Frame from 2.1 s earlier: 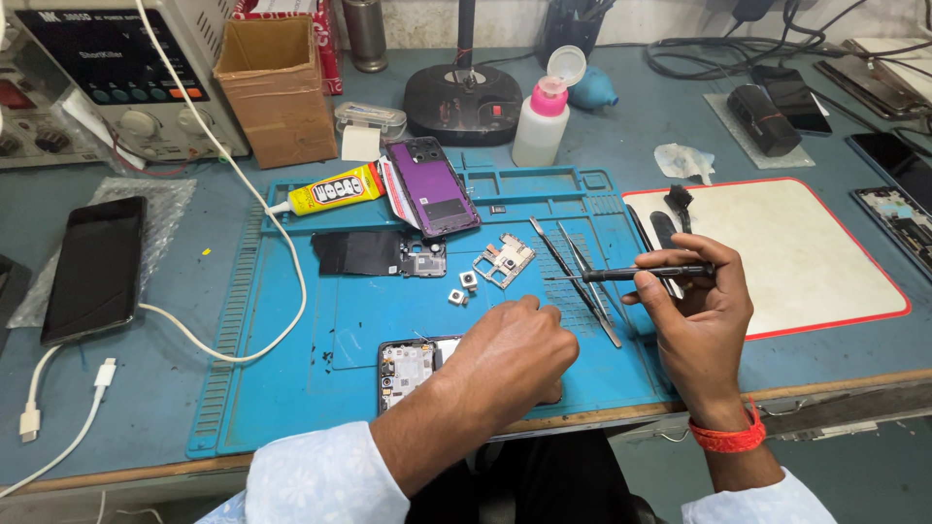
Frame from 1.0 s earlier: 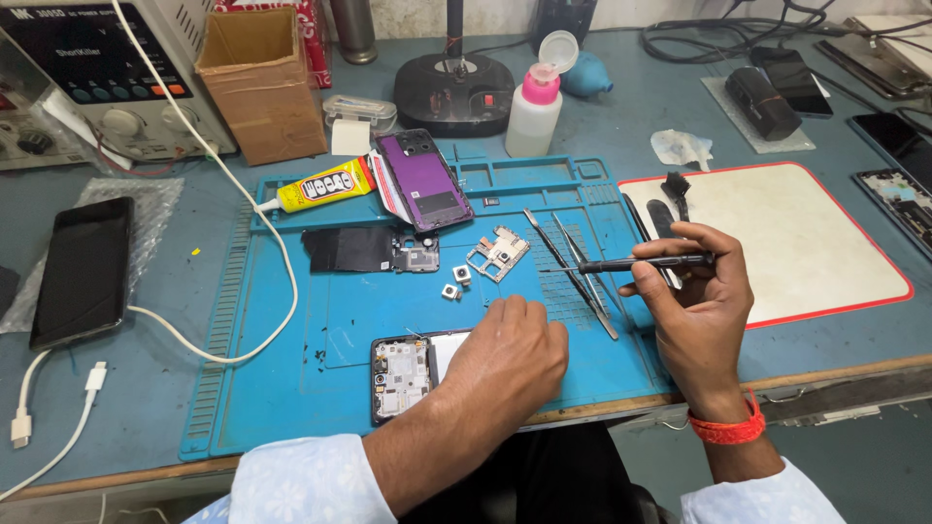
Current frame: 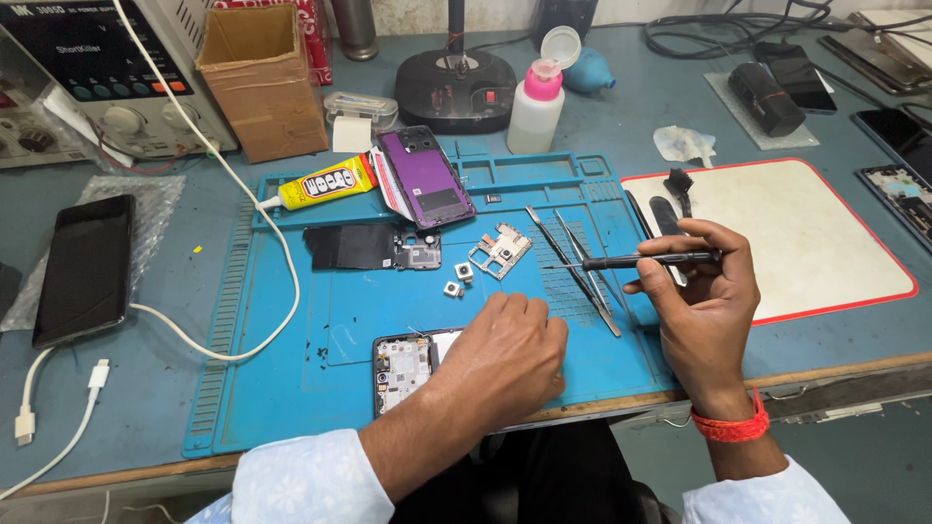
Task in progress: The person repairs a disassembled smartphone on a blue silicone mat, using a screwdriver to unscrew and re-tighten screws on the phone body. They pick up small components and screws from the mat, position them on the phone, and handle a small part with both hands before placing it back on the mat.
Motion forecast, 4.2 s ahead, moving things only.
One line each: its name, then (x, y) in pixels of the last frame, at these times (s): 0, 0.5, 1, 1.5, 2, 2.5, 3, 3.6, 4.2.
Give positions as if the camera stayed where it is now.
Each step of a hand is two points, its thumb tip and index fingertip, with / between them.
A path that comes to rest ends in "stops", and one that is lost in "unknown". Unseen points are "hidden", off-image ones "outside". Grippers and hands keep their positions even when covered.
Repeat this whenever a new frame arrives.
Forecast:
black precision screwdriver: (641, 261) (641, 259) (642, 260) (642, 260) (648, 256) (645, 248) (649, 243) stops
left hand: (540, 369)/(526, 357) (534, 364)/(530, 350) (537, 373)/(530, 355) (541, 359)/(534, 351) (547, 354)/(536, 350) (536, 344)/(532, 338) stops
right hand: (642, 263)/(681, 221) (644, 262)/(682, 221) (645, 262)/(684, 220) (645, 262)/(684, 220) (652, 257)/(689, 217) (647, 248)/(684, 210) (652, 243)/(696, 203) stops

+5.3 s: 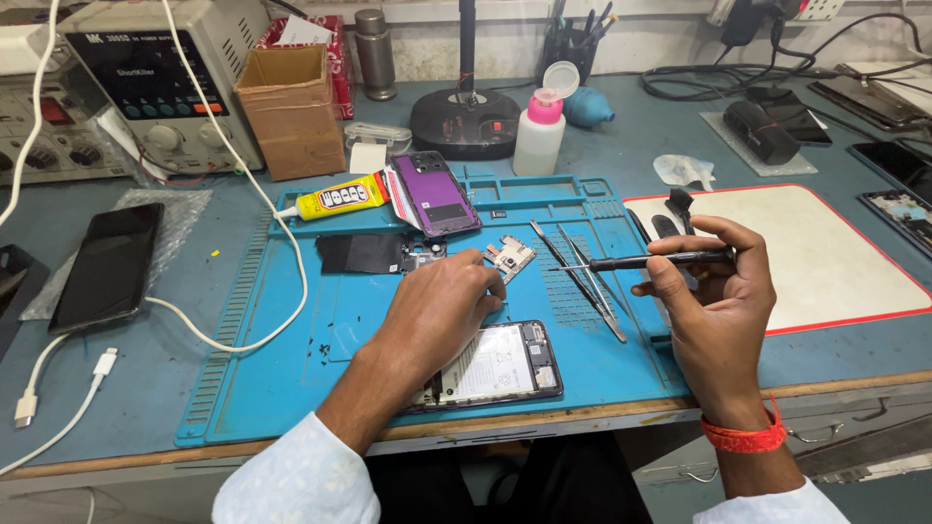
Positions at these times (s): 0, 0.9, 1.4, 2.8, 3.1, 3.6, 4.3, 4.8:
black precision screwdriver: (650, 261) (650, 262) (649, 262) (648, 264) (649, 264) (651, 267) (650, 264) (611, 265)
left hand: (496, 308)/(495, 302) (505, 306)/(494, 253) (503, 311)/(474, 235) (498, 306)/(472, 233) (501, 300)/(475, 229) (502, 419)/(504, 316) (496, 417)/(501, 345) (500, 409)/(493, 350)
right hand: (652, 261)/(692, 221) (652, 262)/(693, 222) (651, 263)/(691, 223) (649, 263)/(689, 223) (650, 264)/(691, 224) (656, 265)/(697, 224) (653, 262)/(698, 220) (603, 268)/(625, 196)

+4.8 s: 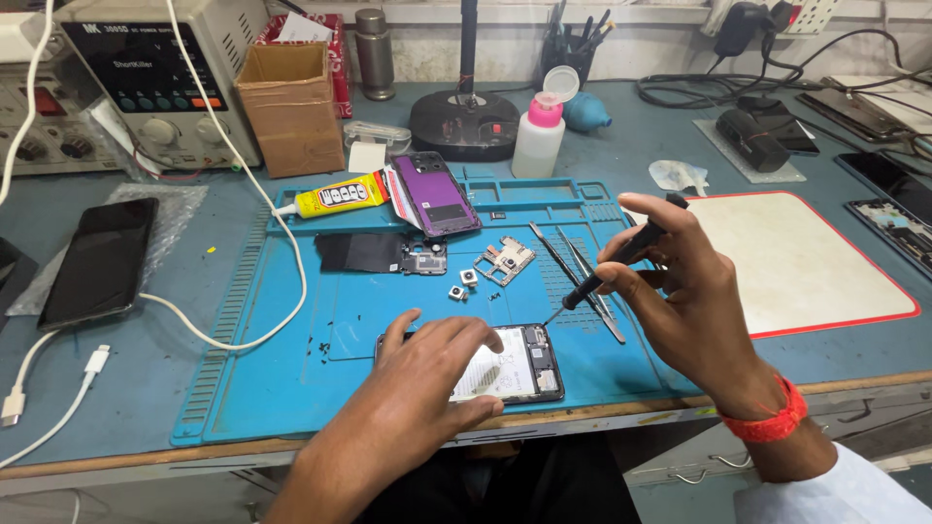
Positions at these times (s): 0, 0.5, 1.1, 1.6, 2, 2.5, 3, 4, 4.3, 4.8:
black precision screwdriver: (609, 268) (595, 267) (587, 266) (534, 248) (570, 245) (572, 242) (587, 252) (566, 262) (557, 262) (559, 259)
left hand: (498, 410)/(491, 351) (499, 410)/(496, 348) (547, 393)/(532, 341) (543, 389)/(537, 339) (542, 390)/(538, 340) (542, 387)/(532, 337) (540, 396)/(533, 356) stops
right hand: (601, 270)/(623, 200) (584, 274)/(594, 203) (581, 272)/(584, 201) (557, 276)/(539, 227) (574, 250)/(577, 216) (568, 247)/(579, 237) (569, 281)/(615, 178) (552, 280)/(570, 206) (552, 283)/(557, 204) (547, 282)/(560, 196)

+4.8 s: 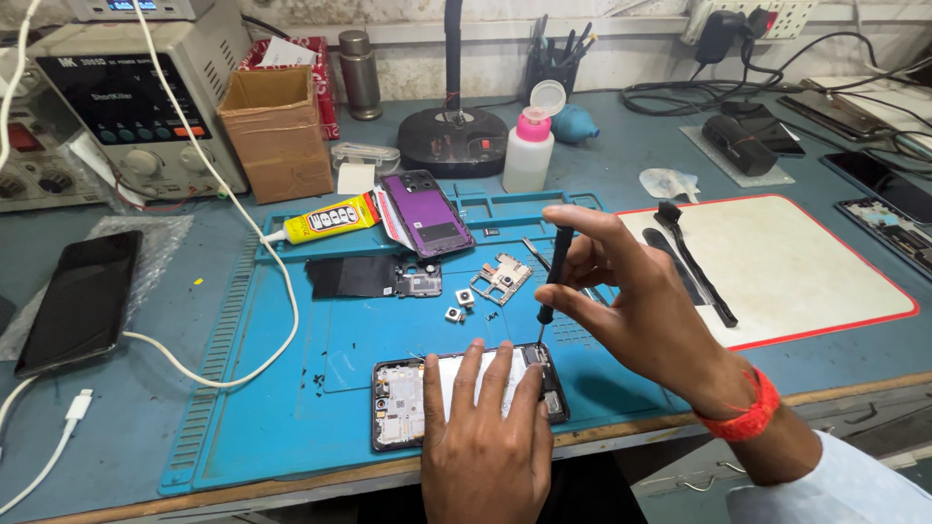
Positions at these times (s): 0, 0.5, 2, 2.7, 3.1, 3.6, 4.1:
black precision screwdriver: (555, 274) (552, 272) (574, 330) (586, 349) stops
left hand: (541, 409)/(531, 368) (539, 410)/(529, 370) (523, 417)/(514, 357) (525, 417)/(514, 360) (523, 414)/(509, 360) stops
right hand: (544, 297)/(553, 210) (546, 296)/(550, 204) (588, 361)/(584, 349) (576, 367)/(541, 368) (573, 390)/(536, 375) (566, 384)/(530, 379) (556, 369)/(524, 370)

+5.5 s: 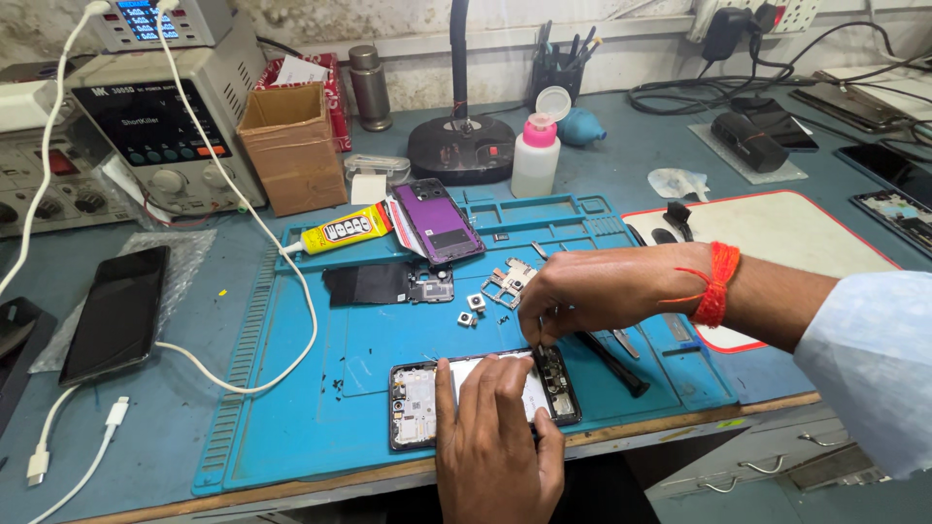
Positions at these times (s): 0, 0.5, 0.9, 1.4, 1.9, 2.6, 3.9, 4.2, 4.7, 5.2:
small black phone speaker module: (543, 346) (527, 341) (510, 322) (502, 308) (484, 321) (493, 306) (491, 297) (493, 284) (495, 297) (500, 301)
left hand: (542, 417)/(520, 357) (540, 417)/(520, 357) (540, 416)/(519, 359) (544, 415)/(521, 356) (541, 417)/(521, 358) (541, 420)/(522, 361) (490, 312)/(489, 271) (483, 288)/(486, 276) (481, 301)/(488, 293) (483, 305)/(483, 296)
right hand: (555, 338)/(540, 344) (538, 336)/(530, 335) (527, 316)/(522, 314) (527, 312)/(509, 298) (506, 319)/(504, 313) (506, 312)/(502, 303) (508, 299)/(504, 284) (513, 288)/(501, 270) (519, 290)/(504, 277) (516, 300)/(501, 292)

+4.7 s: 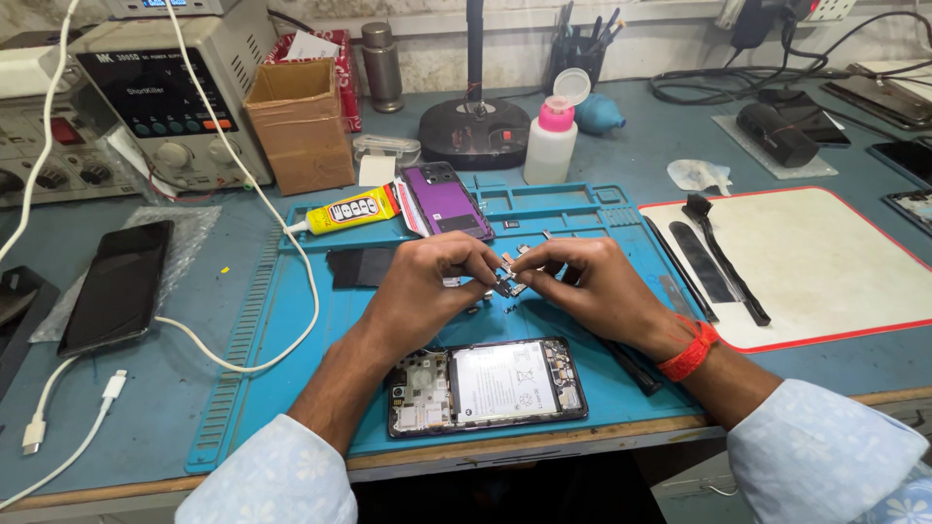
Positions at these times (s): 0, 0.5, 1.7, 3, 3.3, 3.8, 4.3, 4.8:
left hand: (488, 290)/(496, 282) (490, 294)/(490, 285) (495, 295)/(494, 289) (495, 293)/(497, 287) (496, 294)/(498, 287) (496, 298)/(500, 292) (495, 299)/(515, 279) (506, 306)/(512, 269)
right hand: (528, 280)/(513, 267) (524, 291)/(509, 282) stops

